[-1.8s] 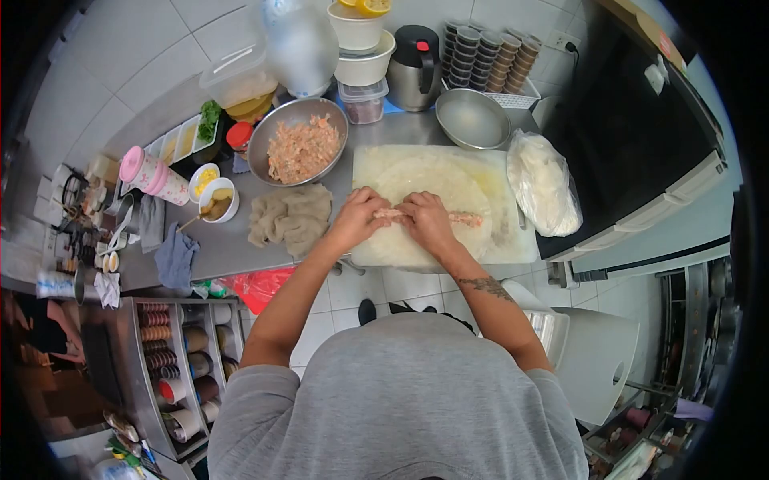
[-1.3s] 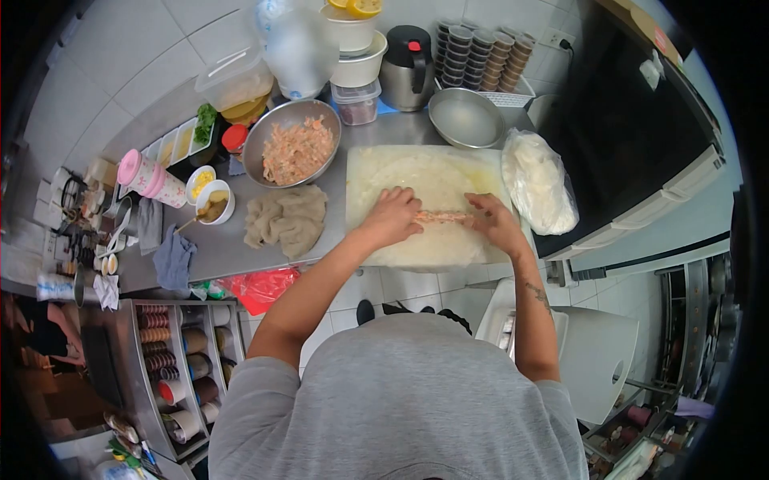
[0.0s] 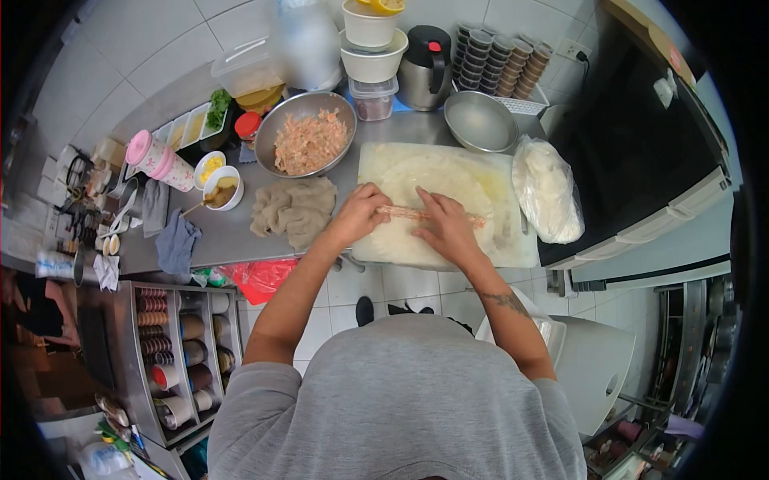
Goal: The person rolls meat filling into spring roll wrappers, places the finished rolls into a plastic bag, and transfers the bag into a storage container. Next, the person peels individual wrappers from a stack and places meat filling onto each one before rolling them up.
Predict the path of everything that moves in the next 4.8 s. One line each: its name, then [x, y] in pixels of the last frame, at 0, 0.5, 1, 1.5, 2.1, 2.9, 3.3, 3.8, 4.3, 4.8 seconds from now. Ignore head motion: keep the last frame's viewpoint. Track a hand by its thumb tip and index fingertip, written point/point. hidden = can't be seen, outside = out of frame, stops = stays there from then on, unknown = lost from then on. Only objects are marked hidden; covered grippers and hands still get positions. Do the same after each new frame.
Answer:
left hand: [385, 219]/[390, 206] [400, 270]/[418, 247] [412, 185]/[415, 182] [411, 208]/[414, 192] [398, 219]/[402, 205] [414, 225]/[417, 209] [394, 222]/[396, 207] [402, 222]/[404, 209] [421, 225]/[421, 210] [417, 204]/[419, 202]
right hand: [420, 231]/[417, 194] [454, 266]/[441, 249] [481, 206]/[485, 192] [432, 235]/[432, 205] [449, 228]/[448, 208] [425, 230]/[425, 206] [445, 233]/[444, 210] [431, 233]/[428, 210] [434, 227]/[428, 208] [462, 211]/[457, 202]

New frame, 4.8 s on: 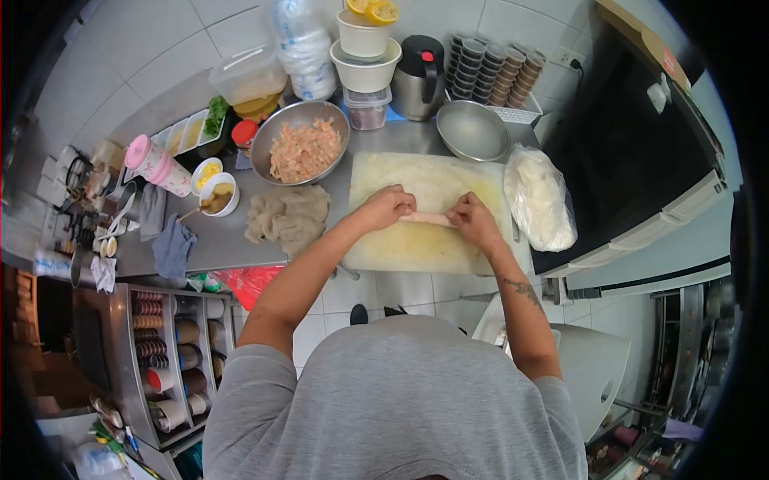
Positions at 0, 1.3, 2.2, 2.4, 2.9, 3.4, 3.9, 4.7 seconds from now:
spring roll wrapper with meat filling: [427, 218] [430, 211] [426, 205] [427, 206] [427, 202] [424, 198] [427, 196] [425, 188]
left hand: [408, 213]/[410, 211] [414, 220]/[430, 205] [398, 214]/[418, 198] [394, 213]/[416, 198] [396, 209]/[418, 192] [398, 204]/[417, 190] [397, 202]/[416, 188] [397, 192]/[413, 179]
right hand: [453, 219]/[449, 210] [446, 222]/[437, 204] [443, 217]/[436, 200] [452, 216]/[446, 200] [448, 215]/[436, 196] [446, 210]/[433, 190] [455, 210]/[446, 188] [451, 200]/[439, 182]

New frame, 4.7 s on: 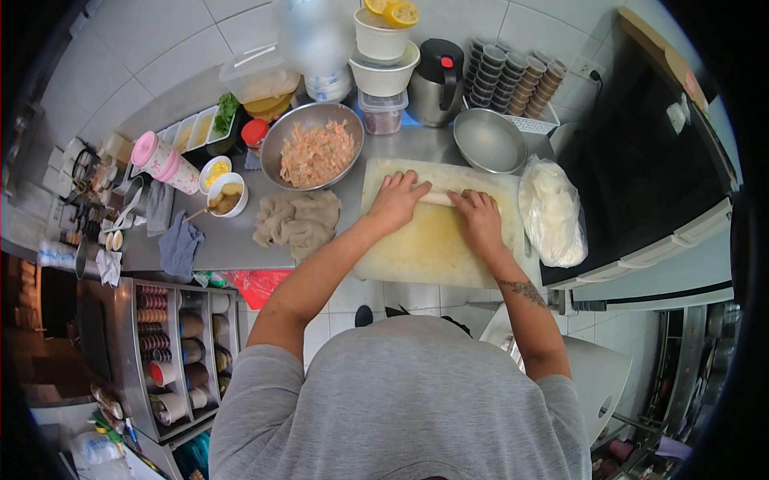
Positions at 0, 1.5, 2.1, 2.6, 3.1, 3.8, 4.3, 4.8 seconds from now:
spring roll wrapper with meat filling: [439, 198] [436, 182] [436, 176] [437, 185] [448, 189] [484, 217] [521, 218] [515, 195]
left hand: [410, 201]/[427, 188] [409, 190]/[423, 180] [412, 183]/[427, 165] [429, 193]/[426, 186] [458, 172]/[451, 152] [494, 186]/[495, 176] [511, 196]/[541, 186] [481, 150]/[491, 143]
right hand: [465, 212]/[453, 193] [460, 194]/[448, 174] [449, 182]/[440, 163] [435, 193]/[436, 174] [422, 179]/[430, 171] [468, 183]/[466, 183] [506, 178]/[500, 172] [509, 143]/[511, 157]

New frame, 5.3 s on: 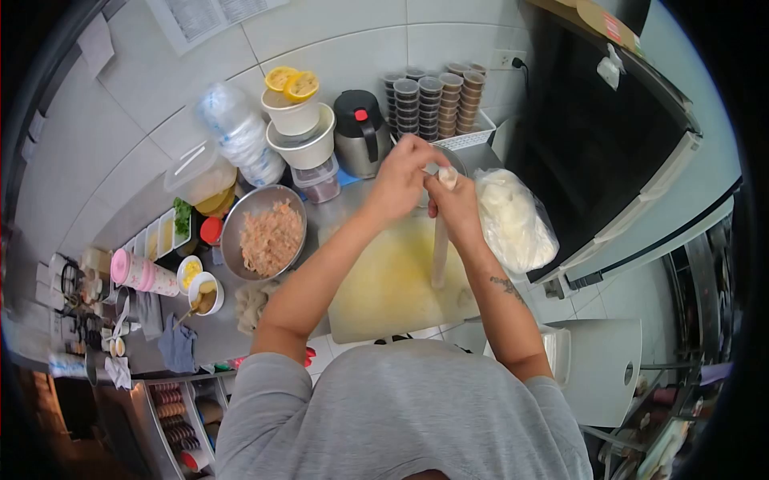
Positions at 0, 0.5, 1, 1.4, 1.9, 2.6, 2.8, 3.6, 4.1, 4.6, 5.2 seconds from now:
spring roll wrapper with meat filling: [442, 230] [443, 240] [433, 255] [426, 265] [426, 265] [432, 252] [425, 256] [409, 276] [404, 259] stops
left hand: [422, 174]/[442, 163] [403, 207]/[432, 191] [415, 219]/[434, 206] [426, 229]/[451, 210] [404, 243]/[446, 205] [407, 226]/[423, 202] [426, 267]/[427, 246] [399, 265]/[406, 250] [395, 261]/[399, 246] [391, 247]/[397, 235] [375, 269]/[407, 247]
right hand: [424, 175]/[426, 190] [425, 195]/[425, 207] [408, 218]/[413, 227] [397, 235]/[401, 231] [402, 224]/[400, 224] [407, 213]/[406, 222] [450, 188]/[442, 200] [383, 276]/[385, 272] [374, 261]/[375, 253] [377, 257]/[378, 256] [386, 248]/[392, 256]

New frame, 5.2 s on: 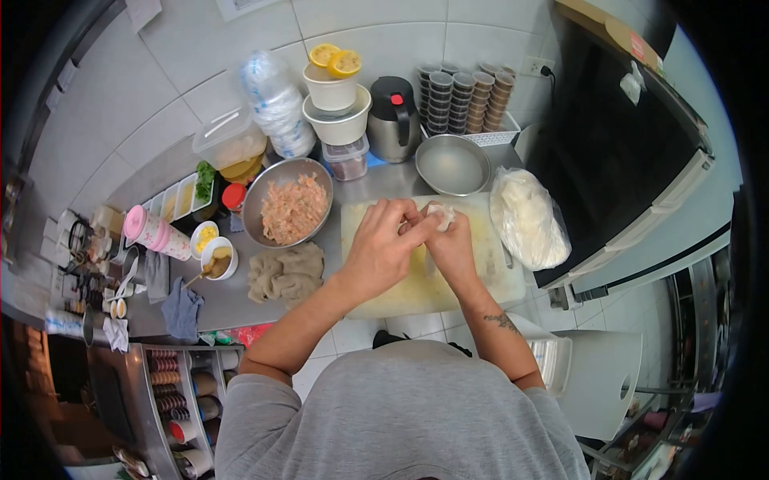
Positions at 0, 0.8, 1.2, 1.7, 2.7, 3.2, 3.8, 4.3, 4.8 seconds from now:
spring roll wrapper with meat filling: [437, 230] [444, 231] [459, 238] [461, 230] [449, 247] [443, 252] [434, 263] [439, 257] [438, 256]
left hand: [404, 237]/[438, 217] [413, 241]/[446, 225] [430, 178]/[448, 172] [443, 168]/[450, 163] [410, 229]/[447, 209] [419, 232]/[449, 226] [435, 238]/[433, 228] [425, 231]/[444, 225] [409, 232]/[446, 223]
right hand: [415, 220]/[420, 228] [422, 222]/[432, 233] [439, 205]/[448, 229] [448, 187]/[456, 206] [435, 214]/[439, 224] [423, 225]/[426, 230] [404, 252]/[408, 244] [419, 229]/[419, 228] [420, 221]/[414, 214]

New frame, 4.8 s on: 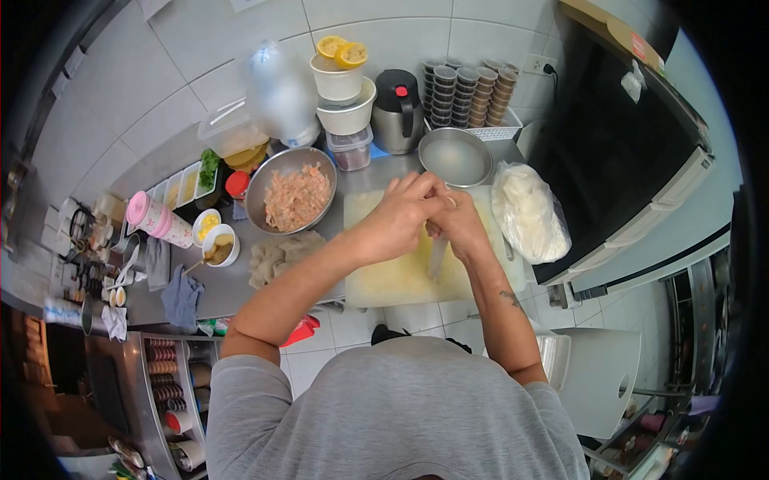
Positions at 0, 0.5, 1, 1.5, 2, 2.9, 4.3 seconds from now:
spring roll wrapper with meat filling: [440, 241] [465, 239] [467, 231] [447, 222] [416, 232] [397, 223] [393, 224]
left hand: [412, 216]/[448, 208] [439, 183]/[445, 182] [439, 165]/[460, 158] [436, 214]/[445, 181] [394, 244]/[401, 231] [396, 234]/[409, 213] [344, 226]/[346, 225]
right hand: [423, 206]/[416, 200] [442, 206]/[455, 223] [449, 193]/[456, 209] [441, 182]/[436, 192] [463, 210]/[462, 200] [427, 229]/[426, 213] [353, 235]/[350, 221]

